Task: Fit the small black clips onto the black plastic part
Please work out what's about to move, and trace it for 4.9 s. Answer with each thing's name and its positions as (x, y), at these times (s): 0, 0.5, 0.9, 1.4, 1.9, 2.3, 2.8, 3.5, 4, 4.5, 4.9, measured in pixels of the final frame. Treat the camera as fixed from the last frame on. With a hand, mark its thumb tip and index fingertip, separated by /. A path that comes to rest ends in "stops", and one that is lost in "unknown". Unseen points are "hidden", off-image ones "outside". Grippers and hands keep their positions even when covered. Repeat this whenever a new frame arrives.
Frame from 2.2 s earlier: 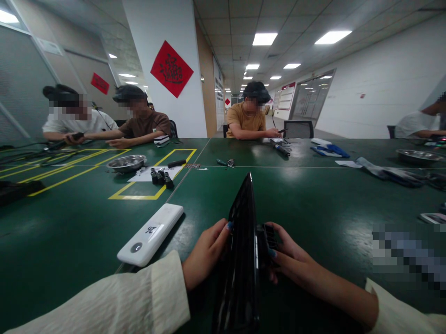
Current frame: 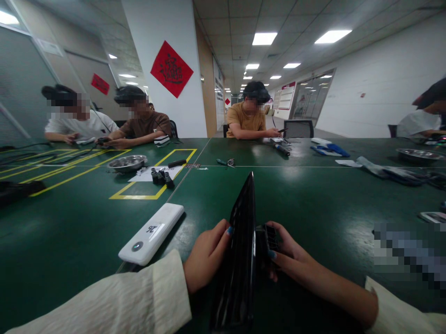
left hand: (231, 230)/(231, 243) (232, 231)/(234, 247) (231, 231)/(232, 245) (230, 234)/(232, 239) (233, 228)/(234, 247) (232, 231)/(232, 244) (234, 230)/(233, 253) (232, 232)/(231, 242) stops

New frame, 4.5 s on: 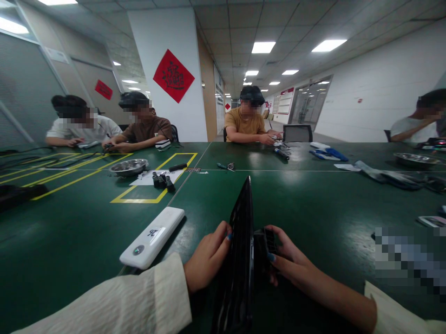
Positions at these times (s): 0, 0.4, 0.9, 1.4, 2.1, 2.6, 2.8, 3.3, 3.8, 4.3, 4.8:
glossy black plastic panel: (239, 258) (240, 259) (243, 259) (245, 258) stops
left hand: (232, 235)/(231, 244) (231, 235)/(232, 244) (232, 236)/(233, 246) (231, 236)/(233, 245) (235, 233)/(233, 252) (234, 234)/(234, 257) (235, 235)/(235, 255) (232, 236)/(232, 251) (235, 237)/(234, 258) (232, 238)/(233, 245) (233, 242)/(234, 247)

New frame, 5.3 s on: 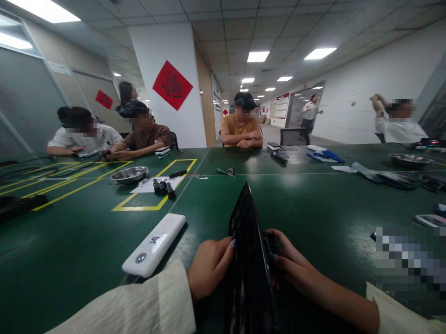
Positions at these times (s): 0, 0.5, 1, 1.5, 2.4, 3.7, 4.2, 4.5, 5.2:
glossy black plastic panel: (250, 263) (249, 263) (250, 263) (250, 263) (241, 259) (234, 257) (238, 250) (233, 245) (233, 233)
small black clip bracket: (271, 250) (271, 249) (271, 249) (271, 249) (267, 253) (258, 226) (243, 220) (233, 207) (233, 207)
left hand: (236, 244)/(235, 262) (235, 242)/(233, 263) (236, 246)/(234, 264) (237, 243)/(234, 265) (235, 242)/(232, 267) (198, 217)/(196, 213) (202, 219)/(197, 218) (206, 225)/(201, 220) (212, 224)/(209, 230)
right hand: (271, 255)/(266, 235) (270, 257)/(266, 237) (271, 256)/(265, 236) (270, 257)/(265, 237) (276, 267)/(266, 233) (248, 233)/(254, 206) (239, 233)/(240, 204) (233, 300)/(222, 290) (218, 275)/(204, 258)

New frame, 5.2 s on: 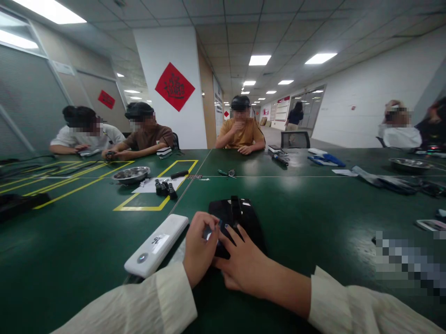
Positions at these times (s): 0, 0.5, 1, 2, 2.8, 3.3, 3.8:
glossy black plastic panel: (236, 234) (233, 234) (238, 233) (299, 207) (351, 204) (361, 204) (369, 204)
small black clip bracket: (236, 208) (236, 208) (236, 208) (297, 193) (352, 190) (362, 190) (371, 191)
left hand: (216, 225)/(212, 231) outside (252, 333)/(251, 326) (251, 296)/(249, 301) (243, 288)/(248, 298) (242, 291)/(244, 301) (244, 296)/(245, 303)
right hand: (220, 276)/(207, 258) (212, 275)/(202, 248) (205, 268)/(204, 245) (276, 217)/(273, 210) (322, 205)/(318, 199) unknown

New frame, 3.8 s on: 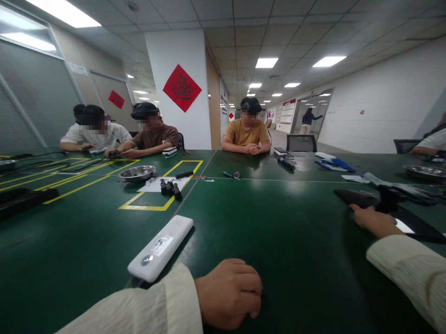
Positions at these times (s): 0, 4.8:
right hand: (352, 201)/(372, 209) (394, 193)/(386, 191)

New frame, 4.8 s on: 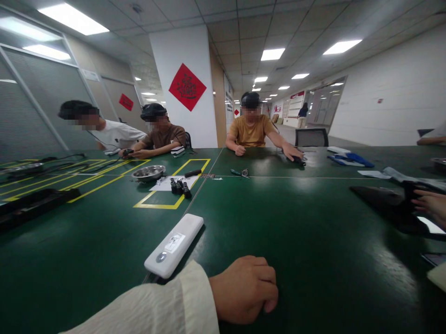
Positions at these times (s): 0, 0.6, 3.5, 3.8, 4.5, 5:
glossy black plastic panel: (399, 210) (399, 210) hidden (397, 205) (399, 198) (324, 202)
small black clip bracket: (414, 195) (314, 160) (231, 254) stops
left hand: (263, 301)/(268, 313) (266, 306)/(270, 314) (284, 320)/(277, 321) (284, 321)/(279, 322) (285, 326)/(279, 323) (284, 326)/(278, 323)
right hand: (423, 190)/(413, 187) (329, 172)/(322, 161) unknown

